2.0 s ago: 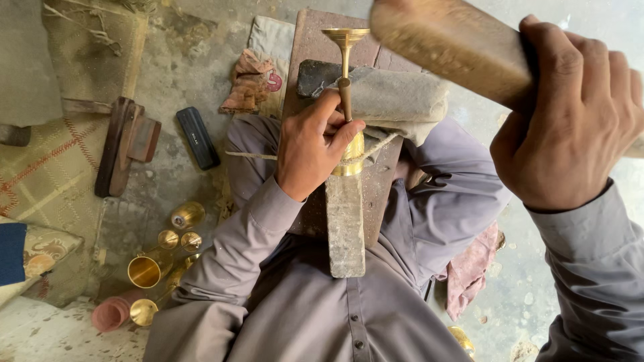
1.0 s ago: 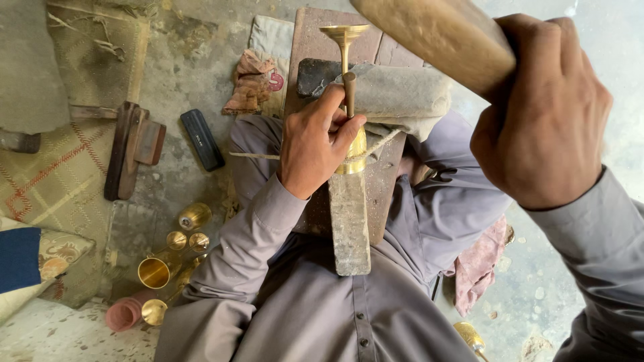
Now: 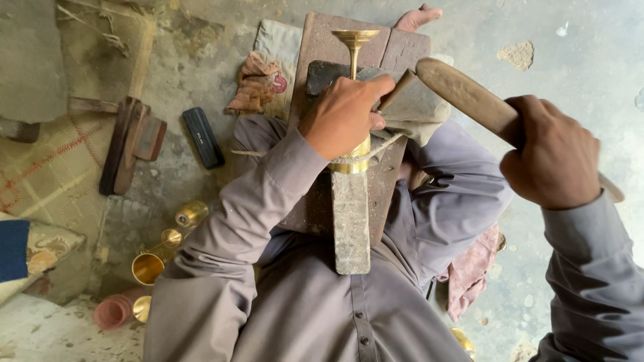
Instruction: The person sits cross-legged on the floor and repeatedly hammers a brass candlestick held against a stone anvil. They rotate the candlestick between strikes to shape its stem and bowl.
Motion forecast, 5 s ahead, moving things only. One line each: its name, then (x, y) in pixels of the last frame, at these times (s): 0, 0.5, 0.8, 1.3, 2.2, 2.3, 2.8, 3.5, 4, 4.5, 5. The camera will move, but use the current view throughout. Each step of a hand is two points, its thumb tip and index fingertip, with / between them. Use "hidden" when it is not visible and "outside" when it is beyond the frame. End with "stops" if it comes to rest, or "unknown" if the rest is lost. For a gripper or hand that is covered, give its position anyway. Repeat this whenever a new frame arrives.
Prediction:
wooden mallet stick: (498, 116) (503, 81) (508, 55) (446, 37) (445, 60) (446, 35) (439, 51) (439, 65) (490, 61) (510, 72) (509, 86)
small engraving chisel: (394, 92) (368, 91) (370, 92) (343, 94) (344, 103) (342, 99) (345, 100) (345, 102) (355, 104) (367, 111) (326, 80)
left hand: (384, 119)/(385, 100) (372, 121)/(364, 92) (370, 122)/(362, 94) (357, 119)/(339, 92) (359, 123)/(342, 97) (360, 123)/(340, 103) (362, 121)/(343, 102) (361, 121)/(344, 104) (366, 127)/(356, 102) (372, 130)/(361, 110) (345, 103)/(332, 93)
right hand: (529, 144)/(513, 111) (539, 101)/(526, 75) (513, 98)/(522, 60) (505, 51)/(474, 29) (498, 53)/(478, 40) (492, 54)/(480, 48) (494, 53)/(472, 37) (498, 62)/(477, 50) (546, 101)/(527, 62) (539, 103)/(526, 72) (539, 120)/(529, 84)

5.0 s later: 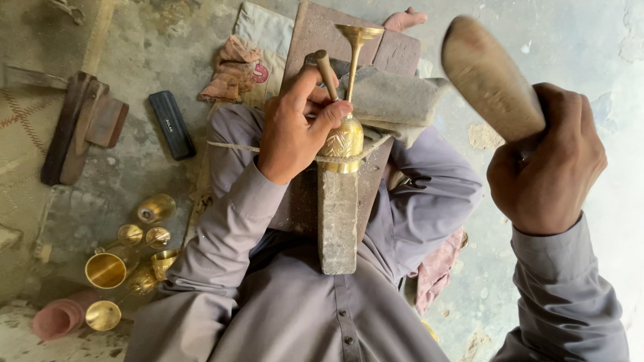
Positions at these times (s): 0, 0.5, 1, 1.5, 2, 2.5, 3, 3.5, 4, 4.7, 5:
wooden mallet stick: (511, 106) (489, 68) (444, 43) (484, 11) (462, 6) (450, 14) (447, 11) (442, 34) (487, 40) (530, 58) (469, 78)
small engraving chisel: (328, 77) (346, 86) (339, 92) (340, 86) (345, 89) (342, 89) (343, 88) (343, 92) (335, 71) (370, 89) (369, 91)
left hand: (348, 104)/(332, 91) (362, 113)/(342, 96) (357, 116)/(338, 94) (356, 110)/(337, 94) (359, 114)/(342, 94) (357, 113)/(341, 92) (357, 110)/(342, 94) (357, 112)/(342, 94) (348, 96)/(335, 82) (368, 124)/(365, 87) (368, 124)/(367, 90)
right hand: (534, 141)/(532, 107) (540, 98)/(525, 53) (492, 22)/(479, 14) (506, 37)/(476, 16) (500, 23)/(479, 13) (511, 32)/(484, 2) (502, 30)/outside (503, 29)/(481, 9) (536, 85)/(531, 46) (539, 101)/(549, 71) (502, 87)/(494, 71)

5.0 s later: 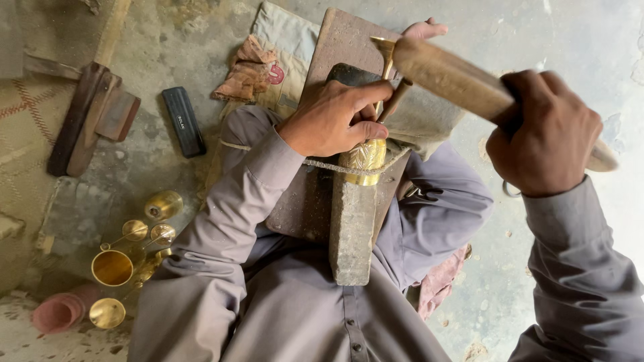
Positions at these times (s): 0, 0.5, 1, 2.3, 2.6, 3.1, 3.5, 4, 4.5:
wooden mallet stick: (488, 98) (490, 144) (384, 260) (377, 293) (377, 293) (377, 293) (367, 268) (526, 219) (501, 84)
small engraving chisel: (393, 102) (377, 103) (325, 186) (337, 237) (359, 174) (296, 163) (331, 136) (349, 125) (338, 129)
long-stemmed brass goblet: (373, 132) (373, 132) (373, 132) (371, 143) stops
thin rope strap: (358, 172) (358, 172) (342, 181) (320, 230) (354, 177) (359, 183) stops
left hand: (390, 134)/(391, 101) (386, 125)/(381, 109) (329, 193)/(322, 176) (334, 248)/(334, 231) (353, 190)/(351, 170) (319, 182)/(305, 166) (353, 155)/(334, 138) (374, 142)/(354, 133) (364, 141)/(342, 138)
right hand: (519, 109)/(514, 93) (513, 167)/(510, 145) (372, 283)/(394, 277) (372, 174)/(393, 141) (388, 212)/(393, 200) (403, 214)/(407, 210) (365, 276)/(378, 256) (511, 246)/(545, 218) (494, 72)/(493, 50)

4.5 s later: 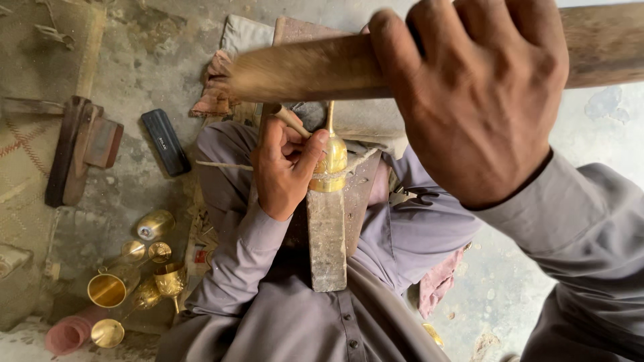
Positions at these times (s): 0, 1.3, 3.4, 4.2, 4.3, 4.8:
wooden mallet stick: (413, 60) (426, 77) hidden (311, 36) (308, 54) (334, 56)
small engraving chisel: (295, 124) (320, 128) (289, 113) (294, 123) (295, 123) (300, 123)
left hand: (322, 132)/(302, 132) (340, 143)/(322, 138) (306, 122)/(298, 114) (312, 131)/(303, 133) (312, 130)/(302, 135) (318, 136)/(309, 137)
right hand: (415, 47)/(410, 22) (476, 98)/(458, 68) unknown

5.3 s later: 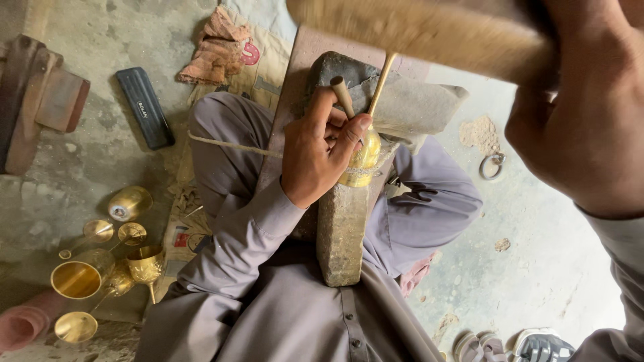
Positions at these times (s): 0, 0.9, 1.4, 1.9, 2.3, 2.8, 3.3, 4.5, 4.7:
wooden mallet stick: (483, 38) (512, 171) (560, 147) (483, 83) (504, 76) (530, 151) (523, 124) (514, 98) (544, 94)
small engraving chisel: (345, 100) (416, 138) (367, 99) (364, 114) (368, 108) (419, 132) (401, 108) (374, 115) (390, 105)
left hand: (367, 117)/(348, 116) (400, 145)/(425, 127) (384, 124)/(363, 111) (385, 130)/(361, 125) (389, 132)/(367, 123) (408, 140)/(421, 124) (402, 135)/(391, 112) (391, 132)/(371, 122) (402, 133)/(387, 106)
right hand: (542, 63)/outside (518, 182)/(536, 157) (544, 168)/(588, 146) (552, 104)/(544, 63) (556, 102)/(550, 69) (525, 165)/(536, 145) (547, 137)/(554, 119) (560, 115)/(559, 85) (552, 120)/(561, 91)

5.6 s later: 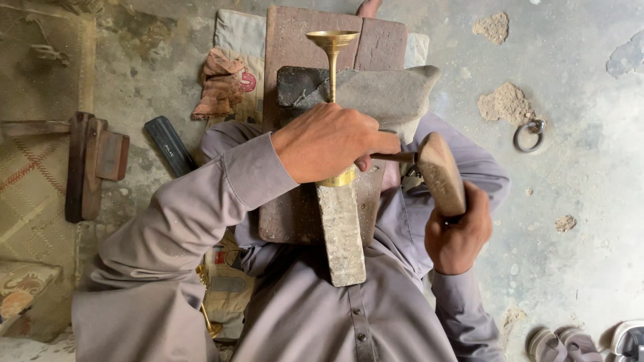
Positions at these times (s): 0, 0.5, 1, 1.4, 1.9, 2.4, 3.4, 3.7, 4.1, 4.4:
wooden mallet stick: (446, 186) (543, 122) (446, 81) (467, 108) (523, 104) (485, 146) (478, 120) (470, 124) (488, 171) (489, 185)
small engraving chisel: (390, 157) (378, 123) (334, 115) (351, 132) (361, 108) (392, 128) (363, 118) (328, 129) (308, 122) (305, 105)
left hand: (375, 149)/(400, 140) (376, 141)/(378, 119) (356, 136)/(334, 125) (363, 148)/(347, 132) (374, 136)/(354, 110) (382, 145)/(386, 124) (372, 143)/(355, 121) (357, 137)/(343, 121) (331, 133)/(315, 127) (328, 130)/(314, 109)
right hand: (444, 201)/(465, 186) (490, 157)/(516, 139) (497, 90)/(489, 77) (514, 127)/(502, 99) (525, 136)/(539, 103) (476, 177)/(488, 151) (507, 143)/(503, 123) (503, 120)/(502, 109) (506, 172)/(525, 141) (459, 205)/(477, 204)

